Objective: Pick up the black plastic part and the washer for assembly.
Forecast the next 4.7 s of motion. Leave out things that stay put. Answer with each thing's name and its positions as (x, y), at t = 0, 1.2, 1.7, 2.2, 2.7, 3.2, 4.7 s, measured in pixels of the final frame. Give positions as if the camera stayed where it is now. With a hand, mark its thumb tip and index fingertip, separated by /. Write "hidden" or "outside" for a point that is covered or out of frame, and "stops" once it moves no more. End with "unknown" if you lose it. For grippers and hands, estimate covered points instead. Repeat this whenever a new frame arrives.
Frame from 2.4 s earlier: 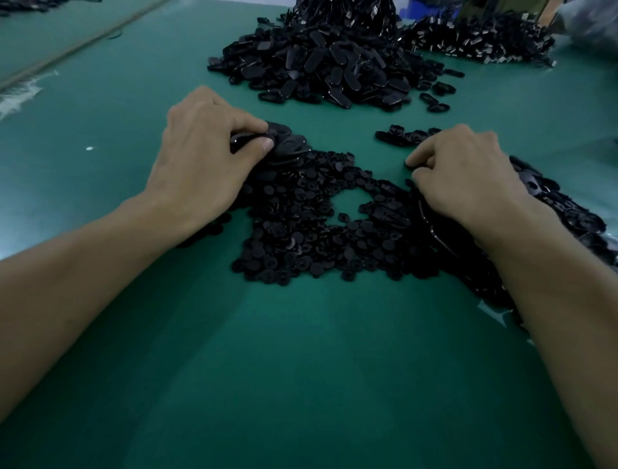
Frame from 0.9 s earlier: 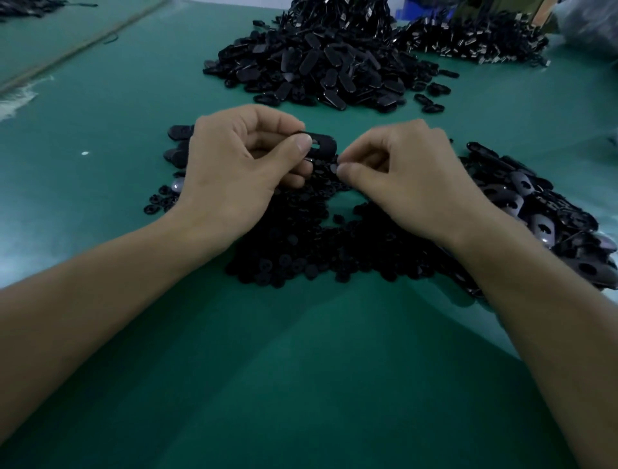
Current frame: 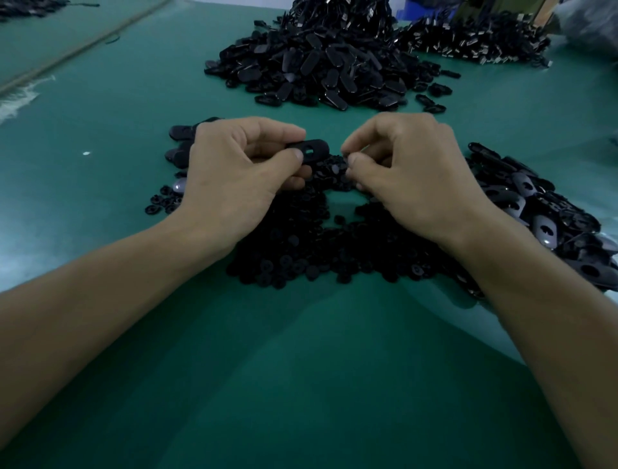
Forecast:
black oval plastic plate: (307, 151) (312, 152) (310, 158) (300, 151) (315, 154) (318, 156) hidden
left hand: (297, 152)/(303, 139) (313, 158)/(320, 138) (313, 166)/(323, 145) (313, 153)/(312, 138) (316, 165)/(311, 134) (321, 167)/(316, 141) (273, 138)/(270, 135)
right hand: (353, 154)/(341, 154) (330, 159)/(325, 154) (328, 162)/(319, 157) (317, 161)/(305, 143) (324, 157)/(329, 149) (324, 158)/(335, 156) (397, 167)/(378, 159)

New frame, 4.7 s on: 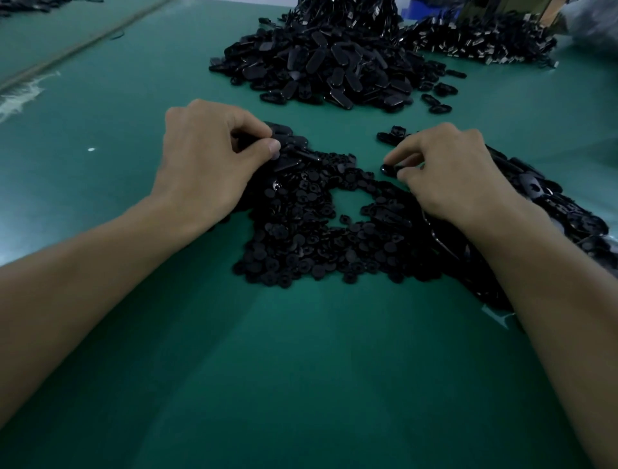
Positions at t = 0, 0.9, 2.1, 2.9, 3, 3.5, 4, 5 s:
black oval plastic plate: (247, 142) (334, 160) (307, 124) (313, 142) (313, 143) (316, 148) (318, 149) (319, 152)
left hand: (279, 136)/(276, 133) (322, 155)/(327, 147) (297, 129)/(314, 110) (303, 147)/(311, 124) (304, 148)/(312, 127) (313, 161)/(319, 131) (317, 162)/(318, 126) (326, 164)/(328, 137)
right hand: (403, 166)/(384, 158) (343, 164)/(344, 137) (337, 186)/(336, 180) (354, 157)/(357, 164) (354, 163)/(357, 161) (342, 160)/(343, 149) (336, 163)/(336, 151) (334, 152)/(329, 143)

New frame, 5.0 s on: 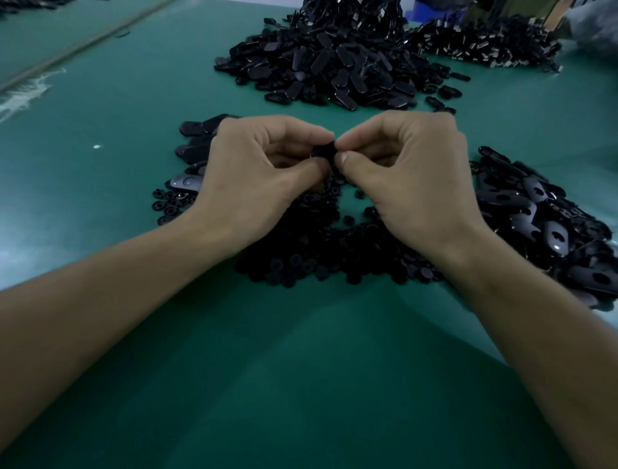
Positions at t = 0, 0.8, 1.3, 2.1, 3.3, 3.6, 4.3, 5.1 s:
black oval plastic plate: hidden hidden hidden hidden (256, 140) (249, 138) (344, 157) (336, 157)
left hand: (331, 165)/(333, 138) (325, 165)/(336, 141) (323, 160)/(325, 137) (329, 173)/(326, 156) (286, 131)/(284, 122) (278, 125)/(278, 129) (329, 145)/(334, 139) (324, 156)/(326, 142)
right hand: (339, 153)/(335, 144) (338, 155)/(333, 146) (337, 153)/(329, 131) (335, 164)/(337, 161) (426, 165)/(416, 171) (411, 172)/(407, 178) (368, 149)/(349, 148) (352, 157)/(344, 150)

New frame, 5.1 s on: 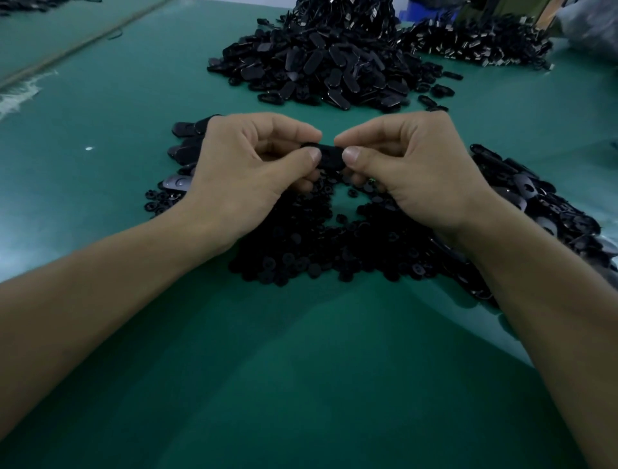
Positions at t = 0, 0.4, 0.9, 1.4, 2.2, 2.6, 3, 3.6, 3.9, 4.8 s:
black oval plastic plate: (327, 156) (322, 126) (309, 126) (315, 140) (317, 145) (316, 149) (316, 154) (301, 162) (294, 159) (318, 150)
small black round washer: hidden hidden hidden (352, 166) (350, 140) (326, 153) hidden hidden hidden hidden
left hand: (316, 155)/(317, 141) (329, 145)/(318, 120) (298, 137)/(303, 106) (307, 148)/(315, 120) (308, 153)/(309, 134) (319, 158)/(319, 137) (322, 165)/(326, 142) (314, 164)/(320, 153) (311, 159)/(322, 147) (320, 158)/(321, 144)
right hand: (344, 156)/(335, 149) (334, 150)/(339, 146) (346, 186)/(348, 188) (357, 155)/(355, 168) (355, 144)/(344, 128) (330, 153)/(324, 149) (333, 152)/(325, 150) (346, 166)/(323, 165) (335, 160)/(316, 163) (328, 154)/(333, 149)

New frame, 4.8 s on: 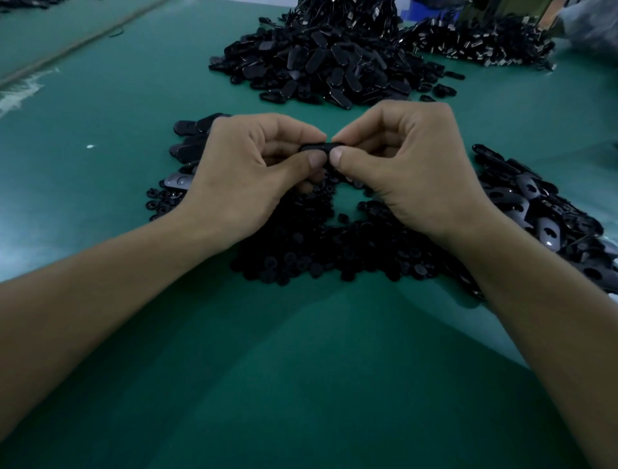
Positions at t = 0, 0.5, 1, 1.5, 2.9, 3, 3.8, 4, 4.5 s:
black oval plastic plate: hidden hidden hidden (238, 137) (320, 130) (313, 135) (307, 130) (307, 134) (311, 145)
left hand: (322, 157)/(323, 143) (325, 162)/(323, 151) (279, 119)/(286, 114) (264, 128)/(260, 129) (323, 145)/(311, 118) (321, 144)/(316, 121) (303, 146)/(307, 106) (305, 148)/(307, 113) (310, 159)/(310, 137)
right hand: (330, 152)/(336, 148) (330, 158)/(338, 155) (405, 148)/(383, 121) (388, 138)/(387, 139) (332, 148)/(339, 144) (326, 158)/(328, 157) (316, 205)/(325, 199) (314, 200)/(332, 203) (335, 156)/(344, 165)

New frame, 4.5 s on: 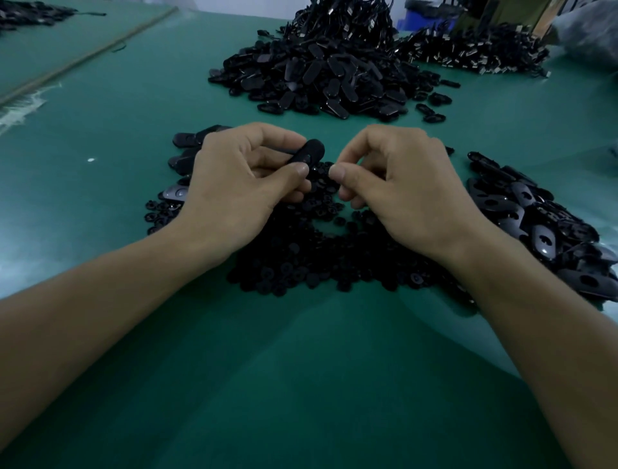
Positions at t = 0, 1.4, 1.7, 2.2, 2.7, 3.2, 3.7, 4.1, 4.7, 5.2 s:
black oval plastic plate: (306, 157) (314, 158) (312, 157) (295, 152) (316, 160) (316, 167) (312, 171) hidden hidden hidden
black oval plastic plate: hidden hidden hidden hidden hidden hidden hidden hidden (242, 147) (321, 168)
small black plastic clip: (369, 150) (369, 150) (369, 150) (369, 150) (369, 150) (369, 150) (369, 150) (369, 150) (359, 156) (330, 166)
left hand: (306, 169)/(306, 149) (318, 174)/(322, 148) (315, 171)/(316, 150) (306, 156)/(309, 148) (322, 170)/(317, 149) (325, 179)/(320, 163) (315, 181)/(313, 167) (275, 138)/(282, 117) (265, 134)/(266, 132) (313, 154)/(319, 148)
right hand: (330, 167)/(339, 175) (324, 162)/(321, 157) (326, 160)/(317, 153) (316, 161)/(304, 145) (325, 163)/(334, 159) (326, 171)/(333, 170) (325, 174)/(329, 174) (419, 164)/(391, 138) (383, 161)/(359, 161) (334, 170)/(324, 160)

